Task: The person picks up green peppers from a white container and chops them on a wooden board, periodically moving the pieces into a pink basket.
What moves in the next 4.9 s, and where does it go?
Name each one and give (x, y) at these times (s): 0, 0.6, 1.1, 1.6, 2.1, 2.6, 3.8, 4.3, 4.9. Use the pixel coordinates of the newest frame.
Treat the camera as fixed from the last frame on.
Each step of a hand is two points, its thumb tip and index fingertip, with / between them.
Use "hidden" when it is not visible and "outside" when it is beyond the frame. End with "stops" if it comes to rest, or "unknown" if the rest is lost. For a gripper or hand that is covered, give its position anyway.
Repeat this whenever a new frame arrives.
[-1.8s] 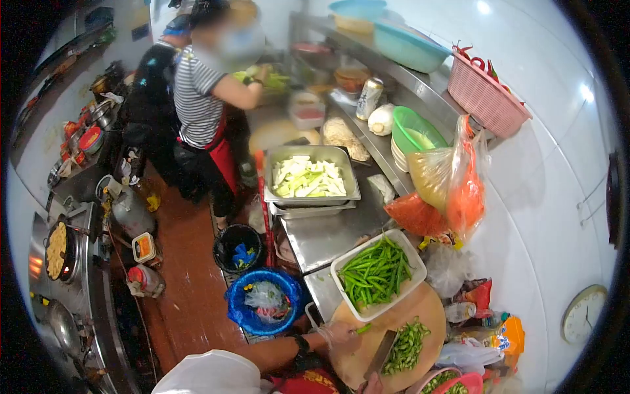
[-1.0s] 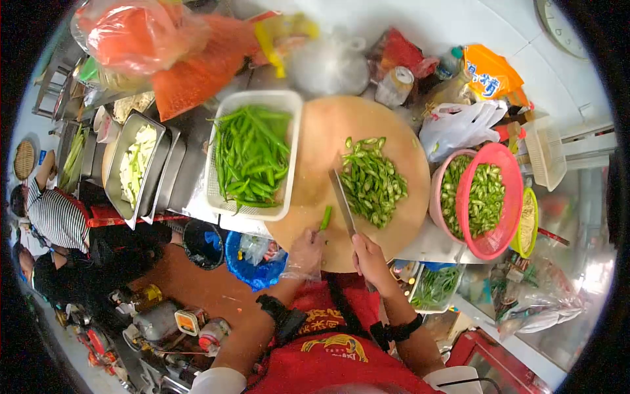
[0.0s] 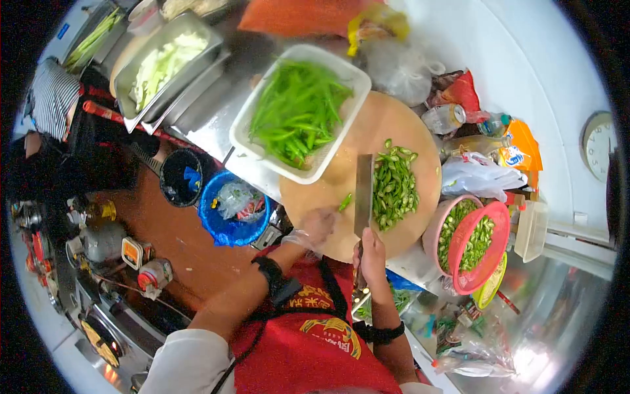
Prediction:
steel cleaver: (363, 194) (358, 197) (357, 198) (353, 204) (365, 204) (368, 201) (367, 200) (343, 204) (304, 233)
green pepper: hidden hidden hidden hidden hidden hidden (342, 208) (325, 207) (238, 215)
left hand: (337, 215)/(338, 216) (337, 216)/(338, 214) (337, 216)/(337, 211) (333, 217)/(334, 211) (222, 168)/(219, 162) (299, 101)/(295, 100) (327, 222)/(327, 209) (316, 219)/(314, 207) (236, 230)/(244, 233)
right hand: (365, 227)/(354, 235) (364, 231)/(354, 241) (362, 233)/(352, 236) (367, 232)/(363, 251) (370, 236)/(362, 245) (370, 236)/(368, 231) (369, 234)/(362, 238) (352, 243)/(351, 235) (319, 270)/(325, 252)

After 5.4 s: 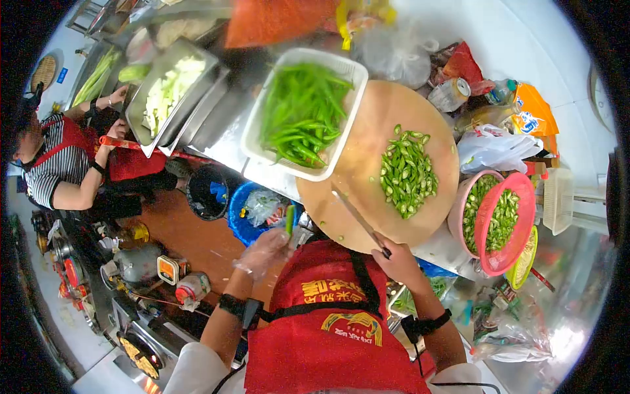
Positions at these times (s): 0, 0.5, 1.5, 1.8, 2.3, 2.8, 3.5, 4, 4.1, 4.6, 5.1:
steel cleaver: (356, 218) (388, 206) (397, 207) (429, 214) (428, 214) (390, 189) (385, 194) (378, 187) (377, 179) (383, 173) hidden
green pepper: (290, 220) (319, 215) (374, 197) (397, 192) (369, 183) (342, 196) (368, 196) (366, 195) (369, 193) (366, 193) (363, 193)
left hand: (287, 234)/(293, 237) (308, 231)/(310, 218) (355, 213)/(350, 205) (383, 206)/(380, 199) (358, 203)/(362, 204) (340, 219)/(338, 222) (353, 217)/(350, 215) (349, 215)/(348, 211) (354, 215)/(356, 206) (352, 215)/(357, 206) (347, 211)/(349, 207)
right hand: (373, 253)/(375, 235) (390, 250)/(391, 238) (397, 249)/(393, 252) (422, 256)/(416, 273) (419, 258)/(413, 270) (387, 227)/(387, 228) (387, 212)/(380, 201) (381, 217)/(379, 212) (373, 220)/(376, 220) (387, 209)/(380, 221) (382, 216)/(377, 205)

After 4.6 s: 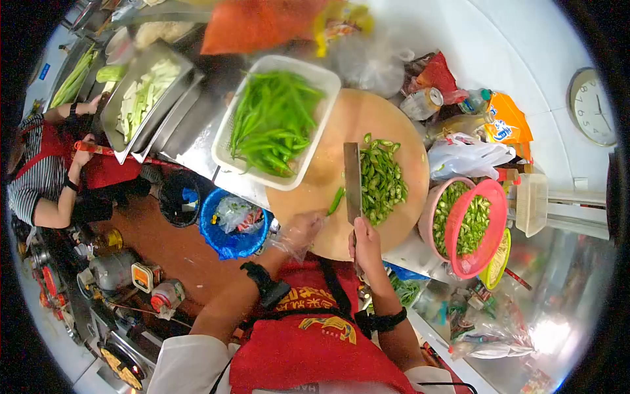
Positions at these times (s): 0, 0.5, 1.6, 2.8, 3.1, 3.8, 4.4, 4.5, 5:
steel cleaver: (352, 182) hidden hidden (331, 198) (349, 197) (349, 198) (346, 198) (347, 195) (341, 189)
green pepper: (336, 201) (333, 201) (327, 209) (327, 211) hidden hidden hidden hidden hidden
left hand: (322, 223)/(326, 214) (316, 219)/(319, 215) (320, 219)/(322, 212) (324, 218)/(325, 210) (299, 221)/(297, 217) (285, 121)/(294, 110) (324, 213)/(328, 203) (320, 219)/(324, 208) (313, 223)/(315, 229)
right hand: (356, 218)/(349, 228) (351, 224)/(346, 213) (341, 227)/(339, 221) (344, 235)/(341, 228) (361, 228)/(354, 236) (357, 234)/(355, 232) (354, 233)/(351, 225) (354, 230)/(349, 226) (350, 223)/(343, 232)

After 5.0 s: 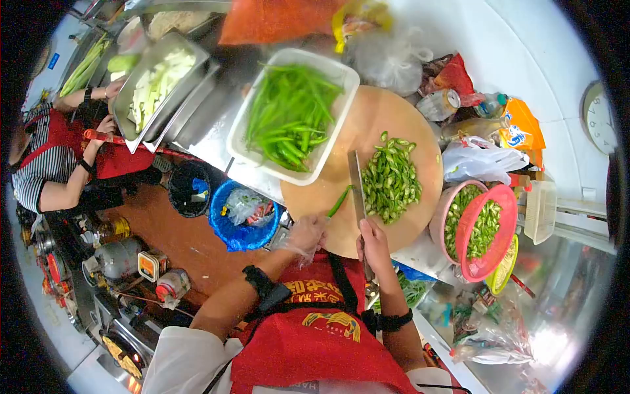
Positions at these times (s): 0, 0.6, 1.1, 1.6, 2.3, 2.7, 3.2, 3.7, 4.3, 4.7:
steel cleaver: (357, 186) (356, 188) (357, 192) (356, 193) (355, 196) (346, 200) (377, 199) (371, 193) stops
green pepper: hidden hidden hidden hidden hidden hidden hidden hidden (295, 170) (339, 189)
left hand: (326, 220)/(328, 226) (326, 224)/(331, 220) (330, 220)/(332, 216) (334, 219)/(333, 219) (334, 217)/(335, 213) (334, 216)/(337, 212) (272, 208)/(266, 205) (312, 140)/(304, 139) (295, 137)/(301, 138) (318, 183)/(316, 172)
right hand: (364, 221)/(357, 230) (361, 224)/(355, 222) (364, 226)/(355, 231) (363, 227)/(355, 231) (360, 232)/(352, 237) (358, 233)/(353, 228) (383, 228)/(376, 241) (376, 227)/(371, 231) (374, 228)/(371, 224) (376, 227)/(371, 224)

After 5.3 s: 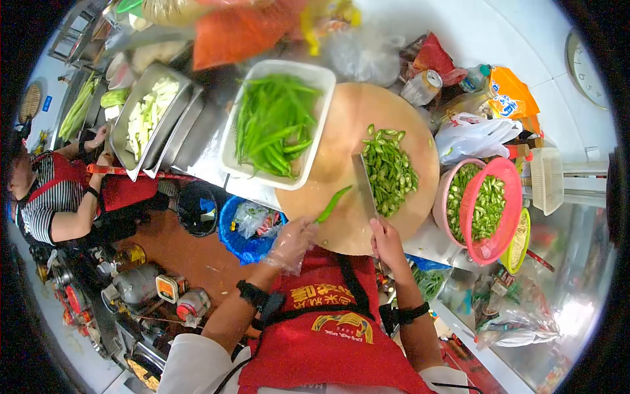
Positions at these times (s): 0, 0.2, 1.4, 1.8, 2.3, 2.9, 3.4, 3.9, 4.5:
steel cleaver: (365, 187) (364, 187) (355, 195) (357, 193) (332, 195) (324, 216) (359, 191) (353, 181) (349, 190)
green pepper: (333, 204) (348, 212) (335, 207) (319, 195) (313, 201) (286, 213) (342, 200) stops
left hand: (316, 228)/(316, 228) (315, 226)/(317, 218) (299, 221)/(295, 215) (306, 215)/(298, 217) (307, 218)/(299, 219) (278, 233)/(280, 237) (330, 220)/(330, 216) (334, 211)/(340, 202) (335, 209)/(335, 202)
right hand: (372, 222)/(371, 216) (372, 221)/(371, 215) (366, 225)/(361, 237) (367, 222)/(362, 236) (347, 225)/(339, 229) (344, 246)/(342, 252) (369, 221)/(363, 238) (361, 215)/(355, 225) (358, 223)/(356, 238)

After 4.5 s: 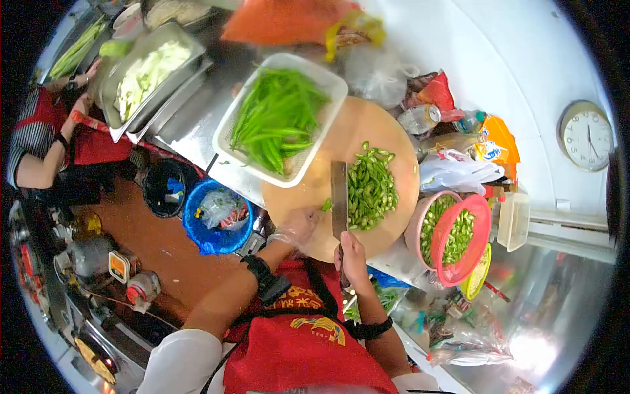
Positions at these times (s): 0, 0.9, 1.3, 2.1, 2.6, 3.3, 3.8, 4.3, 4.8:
steel cleaver: (340, 199) (330, 208) (350, 206) (341, 204) (347, 199) (344, 212) (342, 198) (339, 192) (337, 194)
green pepper: hidden hidden hidden (321, 113) (313, 213) (294, 211) (325, 206) (321, 204) (321, 202)
left hand: (319, 215)/(319, 208) (320, 216)/(319, 212) (202, 200)/(199, 204) (279, 137)/(281, 138) (298, 239)/(298, 239) (281, 238)/(281, 242) (311, 227)/(306, 227) (306, 231)/(302, 230) (309, 225)/(305, 223)
right hand: (343, 231)/(337, 245) (345, 236)/(342, 251) (358, 234)/(353, 252) (350, 235)/(343, 243) (352, 232)/(344, 227) (346, 247)/(341, 239) (346, 231)/(336, 230) (340, 227)/(334, 221) (342, 226)/(333, 232)

